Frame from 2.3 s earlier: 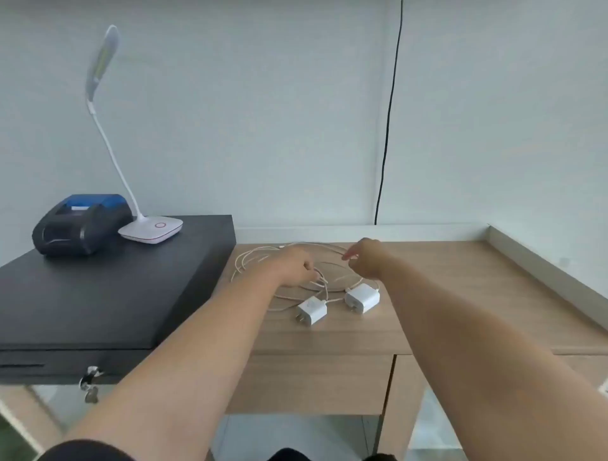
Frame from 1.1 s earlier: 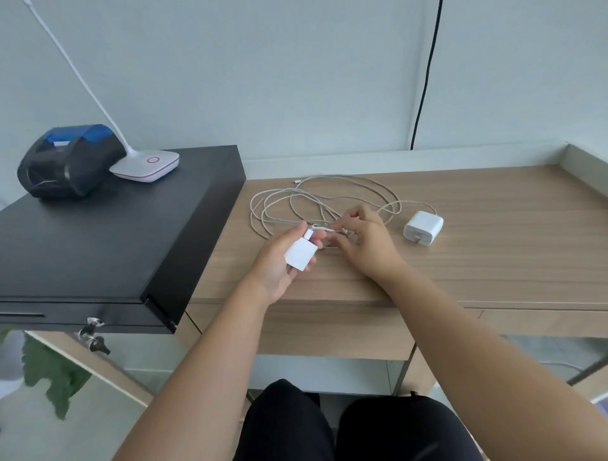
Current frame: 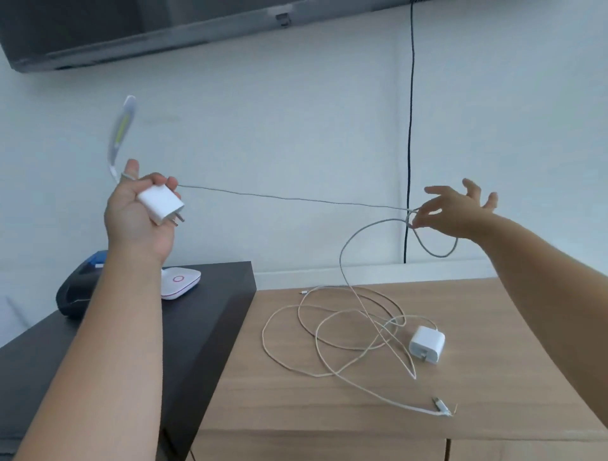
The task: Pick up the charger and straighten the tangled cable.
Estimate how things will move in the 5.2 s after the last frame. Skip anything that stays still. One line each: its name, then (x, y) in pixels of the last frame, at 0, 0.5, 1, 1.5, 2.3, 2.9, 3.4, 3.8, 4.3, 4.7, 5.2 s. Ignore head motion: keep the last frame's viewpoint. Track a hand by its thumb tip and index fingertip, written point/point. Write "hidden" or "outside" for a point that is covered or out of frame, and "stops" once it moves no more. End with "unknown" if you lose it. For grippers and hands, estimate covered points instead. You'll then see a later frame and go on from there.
white charger with cable: (161, 202) (200, 225) (360, 231) (313, 261) (298, 265) (249, 260) (270, 253) (268, 207) (227, 243) (301, 267) (221, 211)
left hand: (147, 185)/(138, 164) (192, 211)/(162, 202) (381, 232)/(361, 185) (330, 231)/(337, 241) (330, 233)/(329, 254) (256, 211)/(270, 206) (274, 199)/(297, 197) (267, 145)/(285, 136) (245, 183)/(228, 162) (314, 211)/(345, 225) (202, 173)/(204, 183)
right hand: (413, 222)/(411, 226) (430, 244)/(430, 238) (395, 235)/(396, 236) (453, 208)/(447, 202) (348, 249)/(345, 237) (423, 224)/(415, 226) (353, 245)/(346, 203) (279, 277)/(307, 234) (365, 248)/(355, 259) (348, 208)/(348, 213) (405, 295)/(405, 303)

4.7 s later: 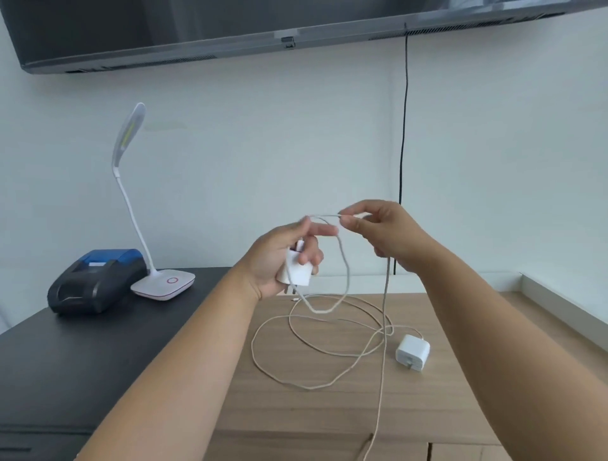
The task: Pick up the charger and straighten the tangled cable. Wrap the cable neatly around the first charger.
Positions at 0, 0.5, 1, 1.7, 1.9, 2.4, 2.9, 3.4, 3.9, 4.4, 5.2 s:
white charger with cable: (296, 270) (222, 214) (310, 289) (282, 244) (307, 277) (285, 259) (280, 268) (292, 333) (265, 312) (348, 361) (288, 406)
left hand: (311, 218)/(339, 232) (206, 177)/(207, 187) (340, 254)/(350, 265) (284, 201)/(289, 195) (326, 237)/(337, 246) (287, 215)/(306, 219) (289, 229)/(296, 221) (309, 292)/(315, 301) (262, 273)/(264, 274) (360, 371)/(348, 379) (295, 361)/(298, 376)
right hand: (343, 216)/(342, 222) (394, 303)/(393, 310) (339, 236)/(352, 245) (350, 322)/(352, 328) (338, 267)/(339, 272) (381, 276)/(383, 279) (334, 320)/(334, 330) (361, 302)/(368, 305) (368, 374)/(364, 378) (373, 391)/(367, 387) (317, 365)/(309, 334)

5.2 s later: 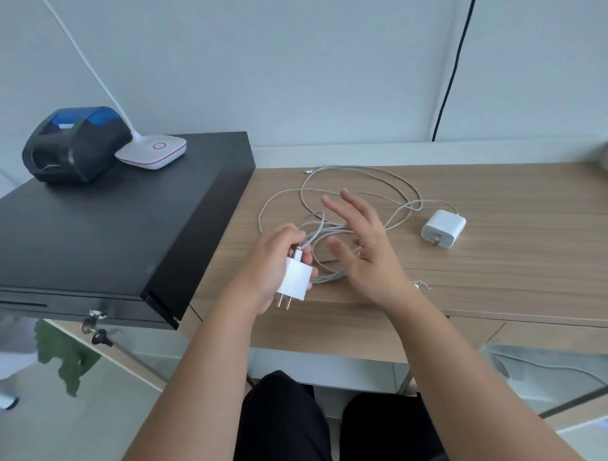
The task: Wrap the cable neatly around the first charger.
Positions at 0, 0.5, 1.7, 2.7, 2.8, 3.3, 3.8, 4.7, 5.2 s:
white charger with cable: (295, 278) (292, 264) (290, 229) (283, 193) (279, 190) (282, 193) (305, 214) (289, 187) (315, 186)
left hand: (303, 234)/(306, 250) (298, 264)/(299, 239) (291, 235)/(279, 197) (285, 201)/(276, 181) (279, 198)/(273, 181) (280, 200)/(276, 186) (308, 217)/(294, 181) (285, 198)/(275, 169) (316, 189)/(301, 166)
right hand: (328, 239)/(320, 205) (310, 198)/(307, 195) (314, 217)/(322, 218) (311, 219)/(300, 221) (311, 227)/(308, 238) (311, 235)/(306, 239) (315, 190)/(328, 194) (311, 216)/(302, 217) (331, 202)/(328, 208)

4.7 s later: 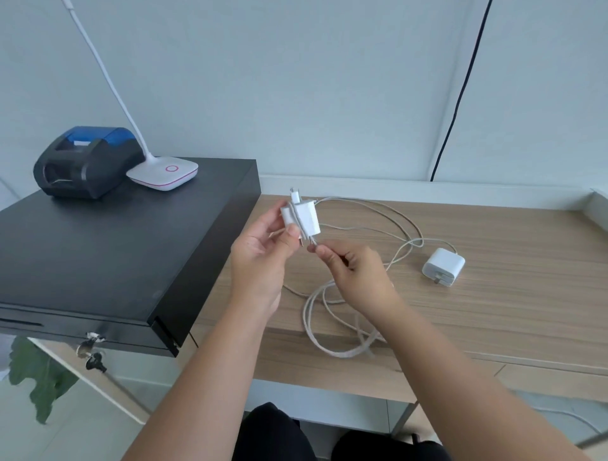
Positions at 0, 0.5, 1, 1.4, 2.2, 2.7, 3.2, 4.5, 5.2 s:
white charger with cable: (300, 220) (325, 220) (330, 210) (358, 237) (376, 257) (367, 238) (367, 228) (371, 271) (341, 243)
left hand: (297, 230)/(288, 201) (325, 223)/(312, 199) (326, 215)/(318, 200) (360, 239)/(353, 212) (359, 255)/(372, 225) (357, 235)/(353, 220) (358, 230)/(355, 219) (377, 278)/(384, 255) (349, 246)/(337, 229)
right hand: (319, 248)/(310, 249) (341, 237)/(337, 241) (353, 244)/(347, 245) (368, 210)/(381, 215) (384, 220)/(372, 234) (372, 233)/(362, 232) (366, 242)/(356, 249) (384, 237)/(388, 239) (361, 276)/(357, 284)

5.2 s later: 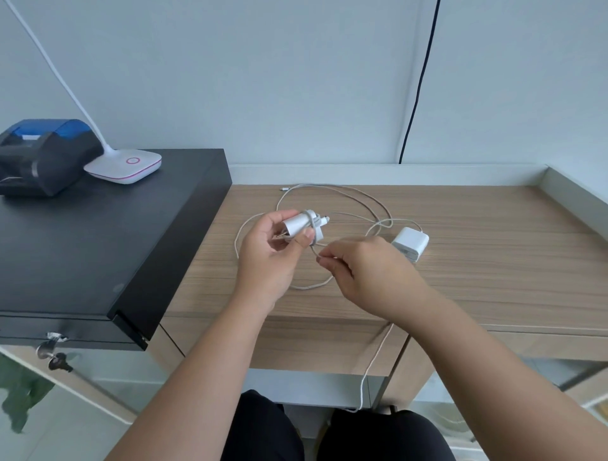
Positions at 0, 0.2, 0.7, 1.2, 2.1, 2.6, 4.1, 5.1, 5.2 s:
white charger with cable: (304, 226) (300, 225) (320, 241) (327, 258) (322, 234) (350, 271) (370, 290) (362, 284) (366, 290)
left hand: (312, 229)/(300, 213) (300, 223)/(294, 218) (330, 247)/(322, 226) (328, 265)/(332, 238) (324, 238)/(318, 214) (353, 276)/(356, 238) (360, 295)/(365, 262) (356, 285)/(362, 255) (357, 290)/(364, 265)
right hand: (324, 257)/(322, 265) (324, 258)/(320, 264) (343, 235)/(340, 243) (337, 235)/(336, 241) (322, 271)/(316, 282) (354, 252)/(367, 255) (371, 251)/(380, 276) (368, 256)/(382, 261) (368, 253)/(381, 260)

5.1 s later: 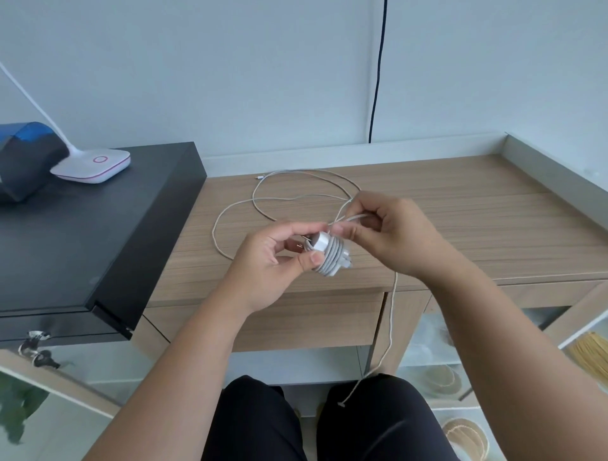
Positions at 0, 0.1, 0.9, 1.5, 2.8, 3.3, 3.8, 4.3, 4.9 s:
white charger with cable: (329, 253) (333, 257) (319, 226) (333, 257) (327, 241) (321, 268) (329, 259) (308, 239) (297, 251)
left hand: (323, 254)/(327, 226) (324, 258)/(329, 235) (312, 225)/(303, 203) (330, 255)/(329, 231) (326, 241)/(318, 217) (317, 266)/(319, 238) (315, 267)/(318, 234) (290, 243)/(289, 220) (293, 255)/(289, 228)
right hand: (332, 226)/(347, 230) (330, 222)/(345, 229) (322, 264)/(313, 266) (339, 248)/(349, 257) (330, 256)/(335, 259) (320, 244)/(324, 242) (327, 238)/(327, 242) (316, 263)/(311, 272) (303, 250)/(314, 247)

